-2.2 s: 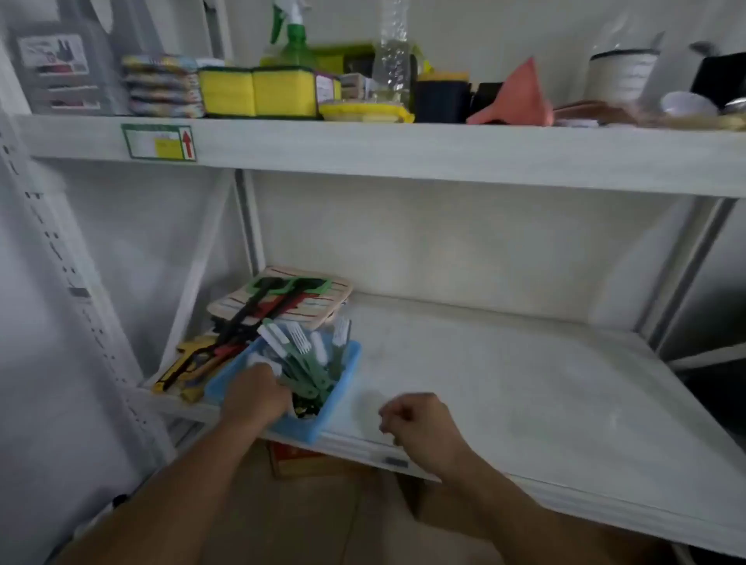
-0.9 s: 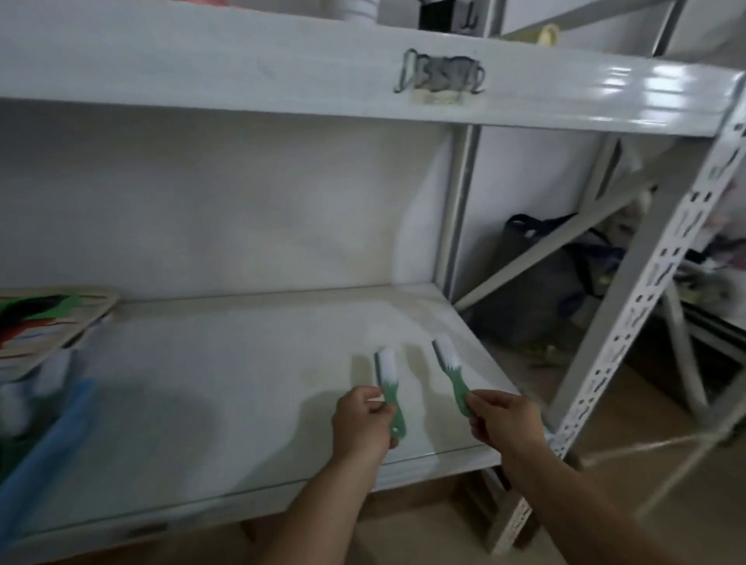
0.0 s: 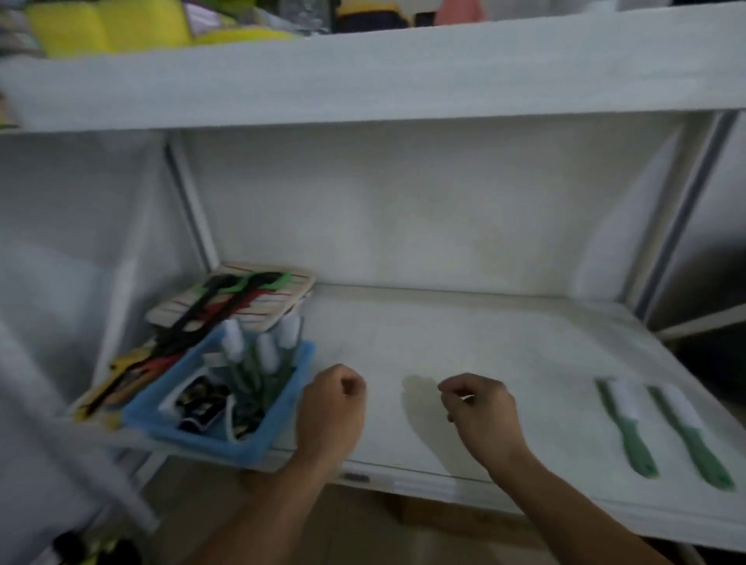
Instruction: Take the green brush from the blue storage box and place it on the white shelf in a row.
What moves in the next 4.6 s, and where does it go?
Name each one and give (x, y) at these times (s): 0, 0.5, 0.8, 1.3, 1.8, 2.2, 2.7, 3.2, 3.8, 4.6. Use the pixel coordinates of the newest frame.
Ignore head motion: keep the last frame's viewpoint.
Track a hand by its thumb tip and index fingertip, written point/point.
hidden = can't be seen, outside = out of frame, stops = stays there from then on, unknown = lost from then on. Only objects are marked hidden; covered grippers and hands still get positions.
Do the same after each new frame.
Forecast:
small green brush: hidden (269, 353) (272, 342) (585, 398) (588, 382) stops
small green brush: hidden (239, 345) (240, 352) (511, 387) (549, 367) stops
large green brush: hidden hidden hidden hidden hidden hidden (265, 353) (387, 328) (671, 424) (653, 405)
gray-handled brush: hidden hidden hidden hidden hidden hidden (222, 359) (327, 329) (570, 416) (569, 406)
left hand: (356, 379)/(361, 391) (253, 362)/(235, 388) (230, 359)/(230, 381) (513, 402)/(524, 425) (548, 412)/(554, 399) (264, 371)/(260, 397) (238, 378)/(228, 391) (315, 354)/(327, 364) (574, 423)/(568, 431) (569, 420)/(567, 405)
right hand: (452, 396)/(437, 395) (265, 374)/(266, 373) (285, 361)/(281, 370) (602, 428)/(601, 433) (583, 444)/(584, 435) (331, 373)/(324, 369) (262, 393)/(264, 384) (400, 357)/(390, 358) (692, 464)/(689, 441) (629, 440)/(623, 412)

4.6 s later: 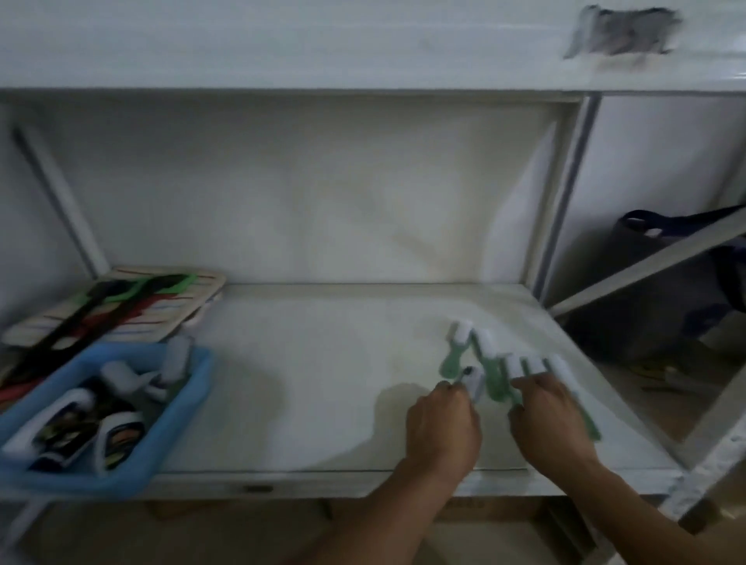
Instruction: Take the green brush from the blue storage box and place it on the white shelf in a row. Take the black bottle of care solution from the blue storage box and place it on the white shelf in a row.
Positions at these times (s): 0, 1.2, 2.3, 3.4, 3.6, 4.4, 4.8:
large green brush: (537, 375) hidden (549, 405) stops
gray-handled brush: (470, 384) (464, 403) stops
small green brush: (128, 384) (101, 354) (445, 347) (439, 356) stops
small dark green brush: (173, 368) (168, 339) (529, 332) hidden hidden (521, 341) (521, 341)
black-capped care solution bottle: (117, 436) (117, 436) hidden (121, 445) (118, 438) (347, 331) (351, 336)
black-capped care solution bottle: hidden (154, 386) hidden (131, 384) (137, 385) (403, 320) (399, 328)
left hand: (462, 399)/(463, 385) (112, 363)/(111, 380) (428, 359)/(444, 358) (143, 416)/(123, 419) (136, 416)/(119, 417) (357, 339)/(350, 321) (346, 356)/(330, 315)
right hand: (516, 410)/(512, 385) (158, 352)/(178, 355) (545, 337)/(541, 339) (157, 397)/(165, 377) (158, 403)/(169, 380) (375, 339)/(405, 326) (385, 356)/(423, 319)

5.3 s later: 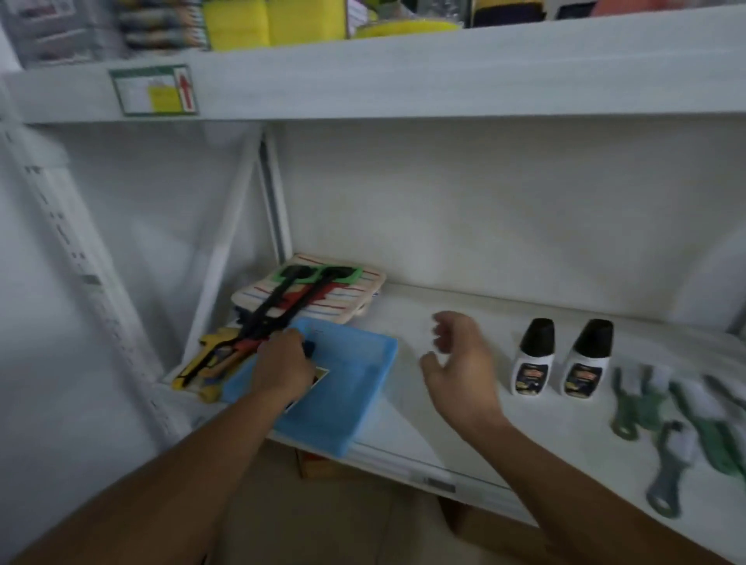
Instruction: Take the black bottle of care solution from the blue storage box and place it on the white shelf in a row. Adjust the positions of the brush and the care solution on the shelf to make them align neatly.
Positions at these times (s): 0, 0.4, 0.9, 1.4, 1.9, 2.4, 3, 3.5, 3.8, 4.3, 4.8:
small green brush: (705, 424) (705, 424) (705, 424) (705, 424) (705, 424) (705, 424) (705, 424) (705, 424) (717, 411) (725, 384) outside
small green brush: (652, 396) (652, 396) (652, 396) (652, 396) (652, 396) (652, 396) (652, 396) (652, 396) (652, 396) (652, 396) (677, 385)
small dark green brush: (727, 396) (727, 396) (727, 396) (727, 396) (727, 396) (727, 396) outside outside outside outside outside
black-capped care solution bottle: (301, 352) (293, 357) (312, 300) (528, 385) (523, 395) (534, 398) stops
black and yellow tube: (310, 382) (295, 394) (333, 338) (610, 425) (585, 416) (591, 414) stops
left hand: (300, 354)/(299, 339) (290, 376)/(295, 372) (317, 324)/(320, 316) (528, 415)/(530, 384) (525, 424)/(522, 391) (691, 486)/(728, 498) outside outside outside/(735, 460) outside/(715, 416) (708, 426)/(686, 433)
right hand: (430, 355)/(436, 317) (299, 377)/(303, 381) (330, 336)/(330, 328) (614, 430)/(605, 408) (585, 437)/(581, 414) outside outside outside outside outside (745, 423)/outside

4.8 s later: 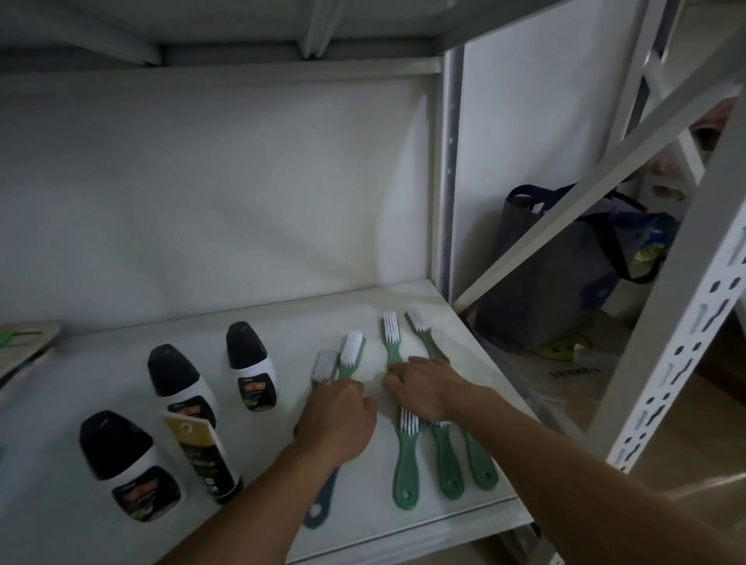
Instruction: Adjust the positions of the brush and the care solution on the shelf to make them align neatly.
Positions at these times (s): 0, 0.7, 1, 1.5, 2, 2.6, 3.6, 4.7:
large green brush: (477, 454) (477, 454) (477, 454) (477, 454) (477, 454) (477, 454) (477, 454) (471, 416)
large green brush: (407, 457) (407, 457) (407, 457) (394, 433) (382, 428) (393, 463) (393, 463) (386, 416)
small green brush: (350, 356) (350, 353) (360, 352) (360, 352) (360, 352) (360, 348) stops
gray-handled brush: (323, 495) (323, 495) (339, 441) (325, 475) (325, 464) (349, 467) stops
small green brush: (323, 370) (320, 364) (332, 362) (332, 362) (332, 362) (332, 353) stops
left hand: (365, 392)/(360, 404) (331, 388)/(331, 399) (349, 414)/(340, 397) (362, 477)/(351, 431) (358, 467)/(356, 420) (342, 385)/(343, 408) (415, 377)/(419, 361) (445, 437)/(439, 386)
right hand: (395, 374)/(406, 393) (358, 395)/(368, 404) (383, 385)/(385, 376) (398, 475)/(384, 417) (404, 529)/(388, 449) (365, 375)/(374, 392) (456, 359)/(446, 370) (468, 414)/(461, 373)

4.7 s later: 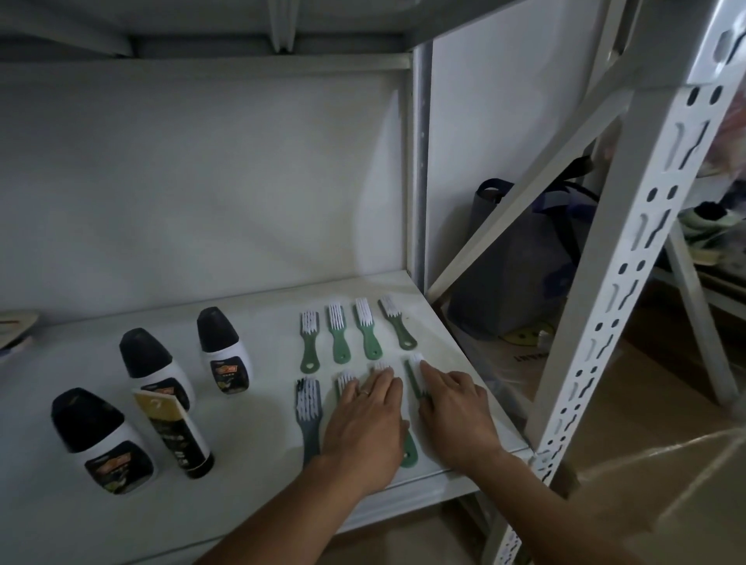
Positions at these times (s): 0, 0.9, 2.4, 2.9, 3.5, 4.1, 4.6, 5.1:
large green brush: (352, 396) (348, 398) (332, 427) stops
large green brush: (399, 417) (398, 416) (387, 409) (353, 413) (353, 413) (353, 413) hidden hidden
gray-handled brush: (309, 419) (309, 419) (293, 428) (243, 421) stops
black-capped care solution bottle: (156, 372) (156, 372) (156, 372) (156, 372) (156, 372) (156, 372) (150, 368) (163, 357)
black-capped care solution bottle: (224, 351) (224, 351) (224, 351) (224, 351) (224, 351) (224, 351) (221, 350) (245, 348)
black-capped care solution bottle: (101, 441) (101, 441) (101, 441) (101, 441) (136, 438) (153, 434) (171, 432) (171, 432)
black and yellow tube: (175, 432) (175, 432) (175, 432) (175, 432) (221, 414) (246, 426) (258, 426) (258, 426)
left hand: (405, 413)/(401, 367) (412, 409)/(407, 365) (346, 489)/(351, 451) (88, 537)/(61, 561) (157, 488)/(159, 459) (163, 488)/(169, 445) (162, 418)/(165, 396) (167, 384)/(188, 387)
right hand: (427, 393)/(423, 356) (430, 391)/(426, 355) (419, 484)/(400, 433) (306, 446)/(296, 412) (204, 463)/(211, 430) (252, 468)/(233, 438) (232, 388)/(235, 352) (248, 385)/(248, 365)

